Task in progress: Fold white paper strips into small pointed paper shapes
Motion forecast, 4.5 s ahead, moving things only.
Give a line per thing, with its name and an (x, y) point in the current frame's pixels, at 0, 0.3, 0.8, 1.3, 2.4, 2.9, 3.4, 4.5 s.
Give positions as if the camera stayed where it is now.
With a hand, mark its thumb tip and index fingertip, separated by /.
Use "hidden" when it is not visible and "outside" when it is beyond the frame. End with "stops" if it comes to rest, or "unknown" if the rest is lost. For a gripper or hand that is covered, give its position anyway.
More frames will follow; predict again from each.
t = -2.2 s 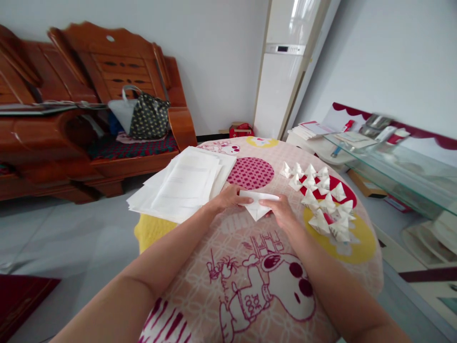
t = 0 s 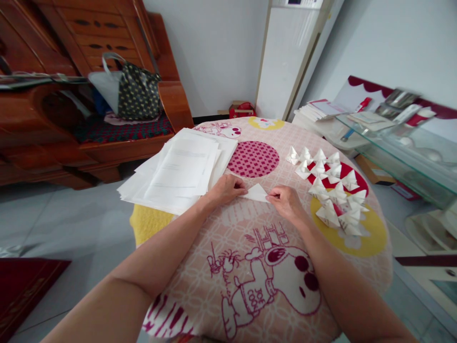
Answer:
left hand: (246, 192)/(242, 195) (245, 194)/(242, 195) (244, 193)/(242, 195) (242, 191)/(248, 191) (245, 196)/(261, 201) (243, 195)/(262, 198) (253, 196)/(258, 194) (249, 194)/(254, 190)
right hand: (268, 198)/(269, 202) (268, 197)/(268, 202) (267, 197)/(268, 202) (268, 198)/(268, 199) (263, 199)/(262, 200) (278, 199)/(275, 200) (263, 198)/(264, 198) (264, 200)/(264, 200)

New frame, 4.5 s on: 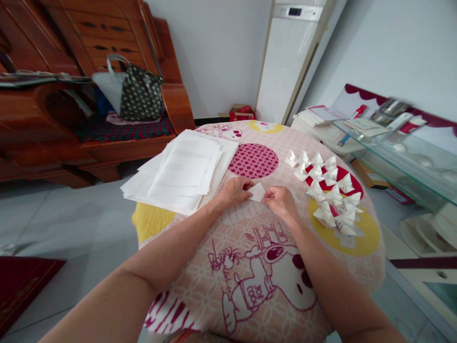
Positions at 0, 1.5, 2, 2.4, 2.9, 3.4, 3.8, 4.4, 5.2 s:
left hand: (249, 195)/(254, 191) (259, 183)/(259, 176) (258, 183)/(259, 176) (257, 185)/(259, 176) (258, 185)/(261, 176) (258, 185)/(261, 176) (258, 185)/(261, 176) (257, 185)/(260, 176) (256, 176)/(257, 175)
right hand: (263, 201)/(264, 201) (266, 189)/(269, 193) (266, 188)/(268, 192) (266, 188)/(268, 192) (265, 188)/(268, 191) (265, 188)/(268, 192) stops

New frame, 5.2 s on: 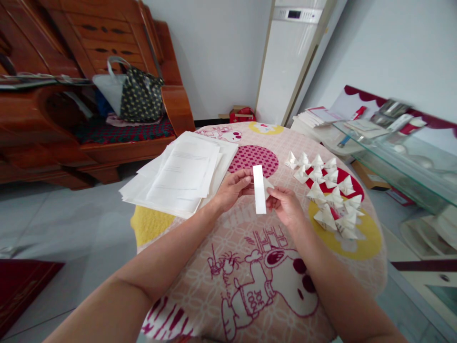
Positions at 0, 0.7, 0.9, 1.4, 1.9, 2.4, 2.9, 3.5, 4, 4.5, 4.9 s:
folded white paper piece: (261, 190) (262, 192) (262, 192) (258, 194) (258, 192) (257, 190) (262, 202) (260, 206) (258, 202) (260, 206) (260, 205)
left hand: (256, 179)/(257, 177) (258, 184)/(258, 180) (257, 184)/(258, 180) (254, 190)/(255, 179) (256, 187)/(249, 177) (257, 179)/(251, 187) (264, 196)/(260, 198) (264, 199)/(257, 205) (265, 201)/(257, 196) (267, 196)/(262, 191) (267, 196)/(262, 191)

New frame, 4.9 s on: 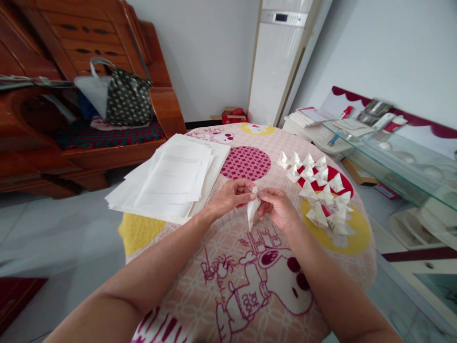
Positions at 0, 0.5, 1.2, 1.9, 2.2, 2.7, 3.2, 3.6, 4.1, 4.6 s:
left hand: (259, 197)/(255, 192) (256, 197)/(256, 196) (254, 197)/(252, 198) (256, 196)/(253, 194) (255, 195)/(251, 197) stops
right hand: (257, 194)/(257, 199) (258, 192)/(259, 200) (257, 194)/(256, 197) (259, 191)/(259, 195) (259, 191)/(259, 195) (258, 190)/(264, 200) stops

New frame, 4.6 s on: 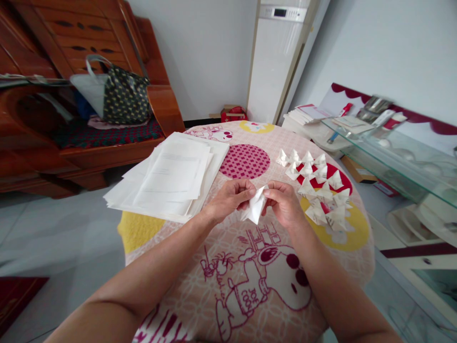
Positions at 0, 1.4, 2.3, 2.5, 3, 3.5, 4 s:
right hand: (262, 192)/(266, 197) (261, 194)/(264, 198) (264, 190)/(264, 195) (262, 191)/(263, 197) (261, 192)/(262, 199) (258, 193)/(260, 201) (256, 193)/(258, 201)

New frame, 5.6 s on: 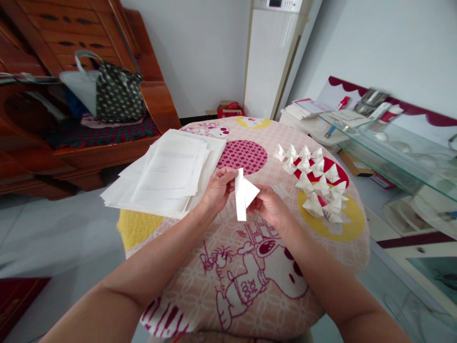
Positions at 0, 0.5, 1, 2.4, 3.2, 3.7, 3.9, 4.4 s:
folded white paper piece: (245, 193) (247, 204) (265, 185) (267, 196) (252, 195) (254, 196) (255, 197) (255, 200)
left hand: (241, 172)/(233, 180) (248, 181)/(238, 188) (248, 181)/(248, 179) (262, 201)/(266, 203) (254, 186)/(247, 183) (257, 191)/(252, 185) (260, 196)/(255, 184) (262, 193)/(255, 186)
right hand: (246, 191)/(245, 198) (249, 187)/(249, 197) (269, 175)/(270, 181) (258, 179)/(258, 185) (262, 181)/(257, 186) (262, 186)/(262, 190) stops

